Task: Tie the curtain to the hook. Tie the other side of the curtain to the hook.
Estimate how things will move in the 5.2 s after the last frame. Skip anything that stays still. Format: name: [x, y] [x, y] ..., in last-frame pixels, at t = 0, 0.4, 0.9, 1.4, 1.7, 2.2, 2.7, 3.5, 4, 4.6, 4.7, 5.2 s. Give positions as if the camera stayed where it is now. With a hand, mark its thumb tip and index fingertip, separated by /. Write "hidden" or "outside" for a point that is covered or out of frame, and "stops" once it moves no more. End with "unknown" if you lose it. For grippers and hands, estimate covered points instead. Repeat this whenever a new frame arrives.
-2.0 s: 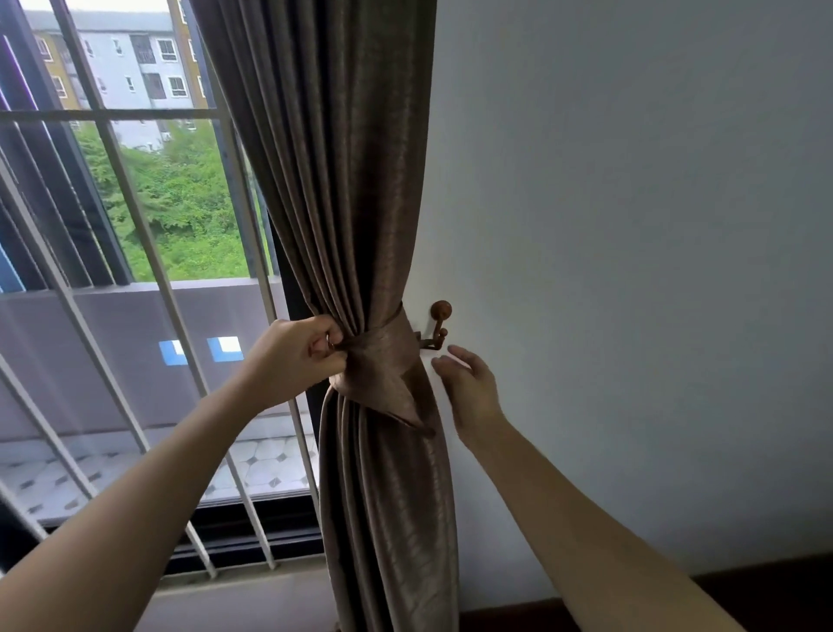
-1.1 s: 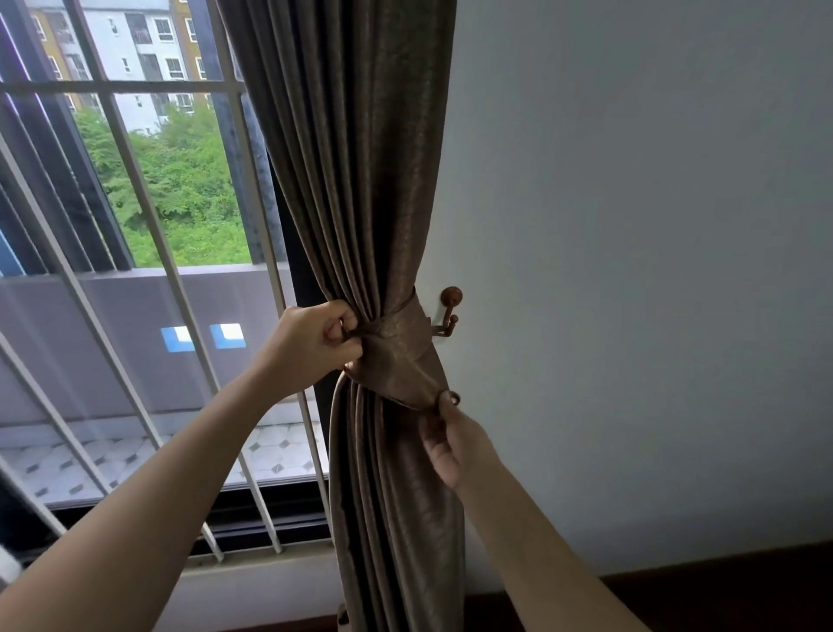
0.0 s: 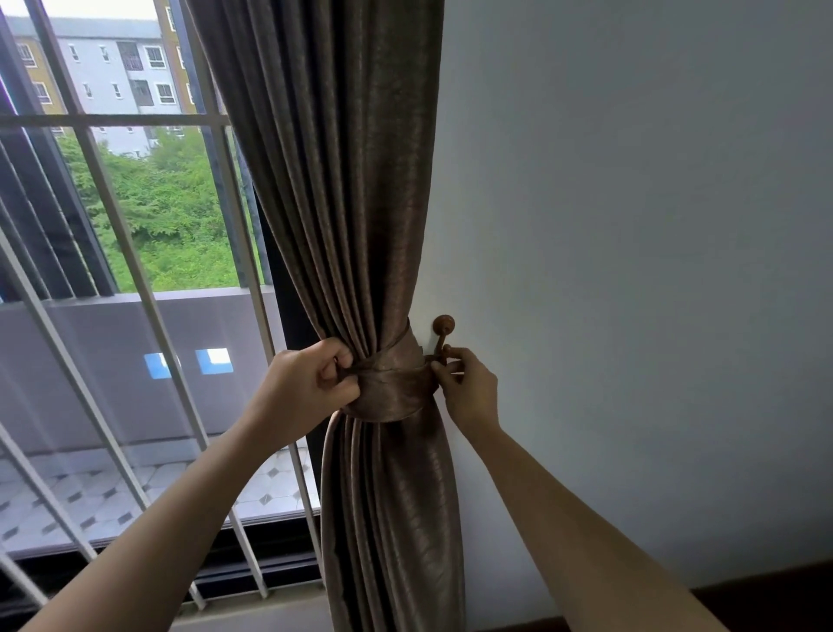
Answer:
brown pleated curtain: [364, 287] [381, 287] [385, 289] [387, 282] [390, 287] [389, 293] [388, 291] [401, 300] [383, 303] [383, 303] hidden hidden
left hand: [347, 382]/[344, 374] [376, 379]/[372, 369] [357, 389]/[331, 393] [359, 392]/[368, 392] [356, 410]/[357, 402] [340, 435]/[341, 430] [361, 433]/[354, 445] [372, 458]/[357, 476] [156, 420]/[146, 386] outside outside unknown
right hand: [437, 361]/[443, 351] [443, 369]/[443, 370] [453, 383]/[448, 387] [421, 403]/[405, 389] [434, 413]/[429, 400] [425, 441]/[433, 442] [389, 437]/[400, 428] [441, 442]/[450, 435] [169, 453]/[200, 396] outside outside unknown

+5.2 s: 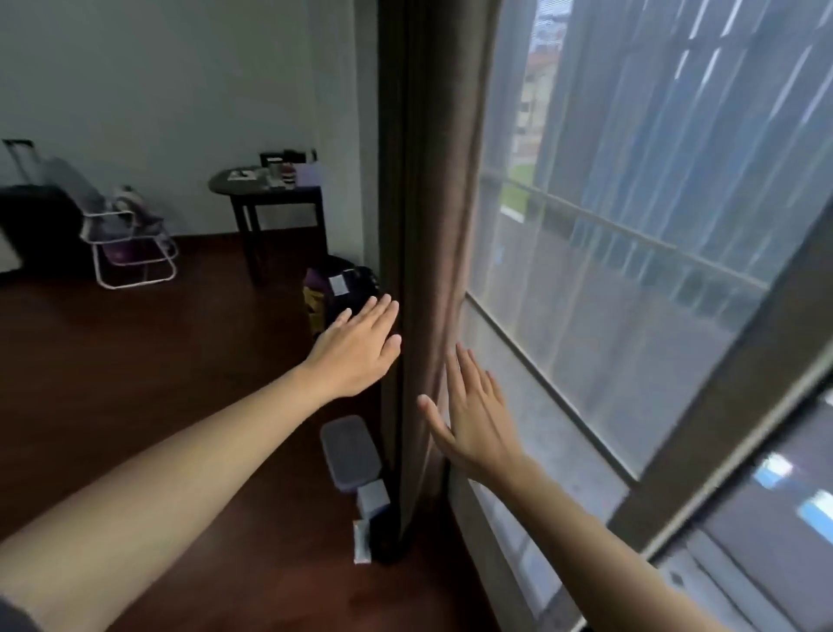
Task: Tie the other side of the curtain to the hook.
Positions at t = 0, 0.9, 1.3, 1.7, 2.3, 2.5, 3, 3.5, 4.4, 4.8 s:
left hand: [391, 330]/[388, 293] [353, 227]/[359, 211] [365, 229]/[381, 210] [383, 230]/[397, 216] [382, 235]/[397, 233] [383, 231]/[396, 226] [381, 238]/[380, 244] [379, 242]/[367, 235] [386, 243]/[373, 240] [383, 249]/[379, 249]
right hand: [412, 390]/[443, 338] [341, 270]/[372, 265] [343, 269]/[370, 260] [352, 259]/[377, 252] [357, 258]/[387, 253] [358, 258]/[389, 249] [354, 272]/[379, 261] [352, 281]/[374, 267] [366, 289]/[385, 275] [361, 288]/[382, 275]

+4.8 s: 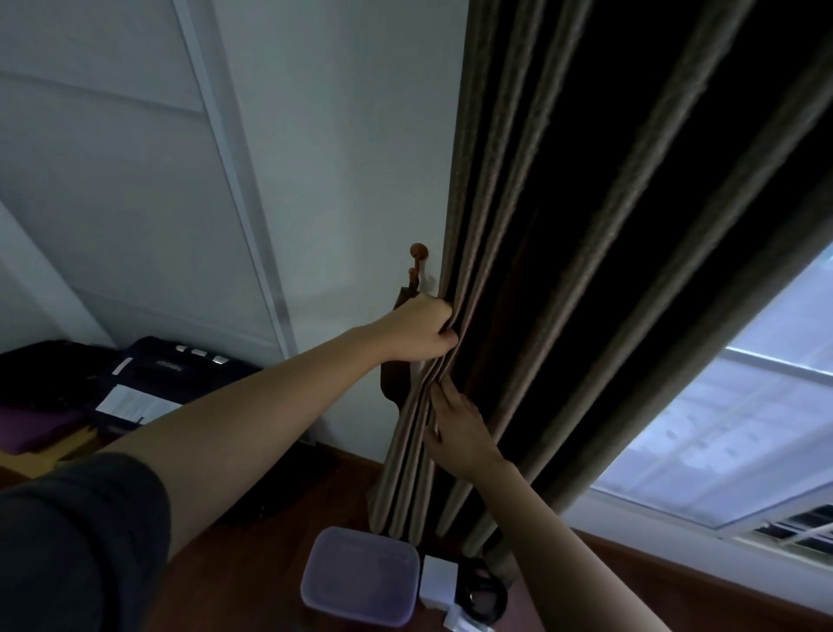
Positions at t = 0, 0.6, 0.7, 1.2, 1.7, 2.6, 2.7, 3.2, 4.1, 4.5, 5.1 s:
brown pleated curtain: [566, 280] [565, 283] [563, 284] [573, 282] [572, 285] [567, 281] [568, 275] [576, 283] [575, 286] [545, 274] [539, 277]
left hand: [453, 337]/[443, 342] [448, 333]/[452, 291] [447, 340]/[445, 294] [460, 324]/[453, 326] [469, 326]/[475, 339] [490, 324]/[481, 342] [490, 325]/[478, 339] [507, 330]/[498, 346] [508, 326]/[497, 345] [512, 332]/[499, 348] [516, 335]/[514, 349]
right hand: [425, 425]/[427, 375] [505, 363]/[550, 338] [522, 333]/[583, 309] [484, 373]/[483, 368] [461, 384]/[453, 374] [581, 312]/[612, 289] [540, 347]/[550, 325] [490, 399]/[486, 371] [628, 343]/[695, 323] [543, 387]/[536, 367] [489, 400]/[490, 360]

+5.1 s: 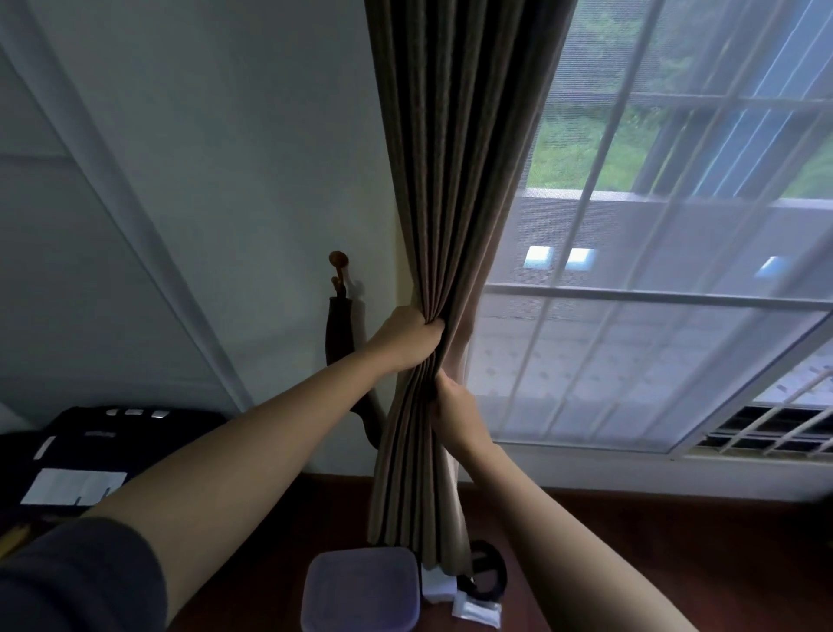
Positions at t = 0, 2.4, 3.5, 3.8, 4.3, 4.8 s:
brown pleated curtain: [449, 261] [441, 238] [243, 223] [236, 220] [333, 214] [427, 206]
brown fabric tieback: [340, 345] [340, 345] [335, 358] [347, 348] [442, 331] [461, 335]
left hand: [438, 320]/[440, 334] [486, 340]/[472, 322] [286, 293]/[277, 268] [282, 283]/[279, 260] [371, 292]/[362, 268] [452, 273]/[426, 269]
right hand: [430, 388]/[424, 349] [431, 355]/[410, 356] [324, 327]/[324, 328] [351, 339]/[358, 330] [438, 334]/[460, 337] [454, 336]/[458, 332]

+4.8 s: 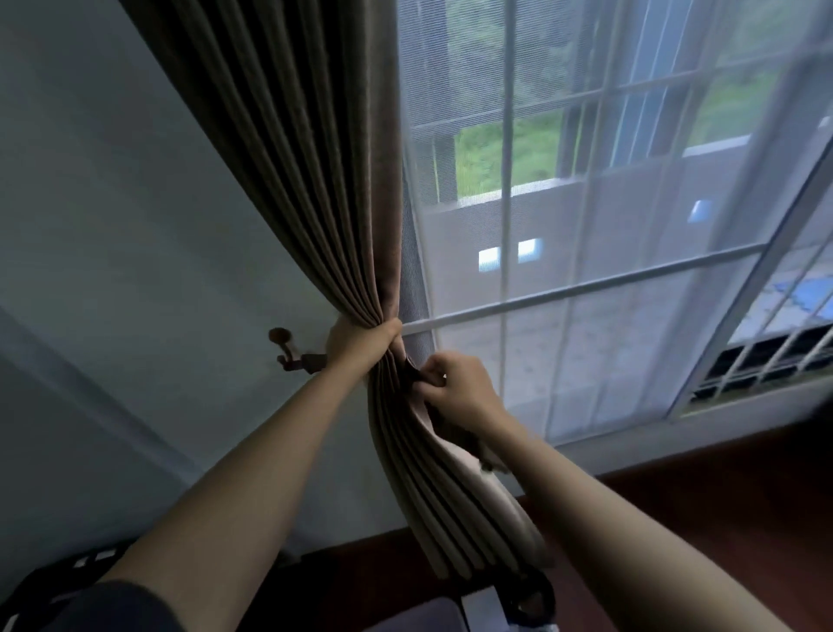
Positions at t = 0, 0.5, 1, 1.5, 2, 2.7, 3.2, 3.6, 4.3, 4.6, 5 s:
brown pleated curtain: [354, 261] [353, 263] [358, 265] [360, 281] [359, 289] [370, 289] [370, 296] [360, 294] stops
brown fabric tieback: [423, 387] [379, 441] [345, 419] [353, 414] [362, 424] [361, 399] [370, 415] [376, 416] [318, 393] [319, 397] [313, 370]
left hand: [398, 321]/[372, 323] [401, 320]/[382, 324] [405, 324]/[390, 322] [351, 385]/[353, 353] [376, 396]/[381, 397] [343, 365]/[345, 363] [354, 353]/[357, 360] [377, 402]/[380, 367] [402, 391]/[384, 365] [401, 392]/[385, 385] [398, 400]/[386, 391]
right hand: [418, 386]/[421, 380] [390, 389]/[377, 384] [359, 371]/[385, 357] [375, 373]/[393, 365] [360, 390]/[377, 379] [373, 384]/[383, 394] [374, 389]/[376, 382] [378, 395]/[376, 370] [420, 378]/[391, 360] [394, 375]/[385, 336] [393, 376]/[378, 340]

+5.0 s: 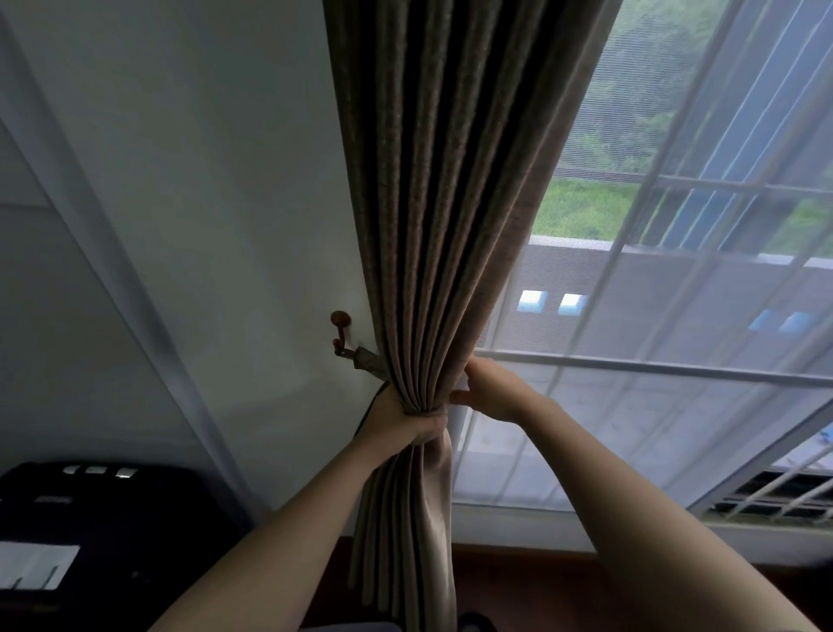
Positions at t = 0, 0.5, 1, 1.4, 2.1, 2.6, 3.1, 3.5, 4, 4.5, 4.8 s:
brown fabric tieback: [372, 366] [365, 365] [364, 394] [375, 380] [425, 431] [429, 429] [419, 425] [425, 426] [432, 458] [420, 415] [411, 401]
left hand: [444, 422]/[435, 410] [435, 435]/[430, 421] [434, 427]/[429, 417] [441, 419]/[434, 406] [406, 371]/[407, 370] [408, 372]/[417, 371] [384, 374]/[389, 390] [400, 406]/[403, 414] [440, 443]/[423, 456] [381, 407]/[383, 409] [359, 382]/[359, 372]
right hand: [444, 396]/[437, 356] [436, 408]/[435, 381] [427, 400]/[448, 377] [440, 399]/[462, 388] [462, 395]/[463, 401] [461, 392]/[482, 408] [477, 429]/[485, 434] [478, 461]/[492, 468] [437, 534]/[421, 490] [457, 446]/[462, 408] [403, 428]/[448, 369]

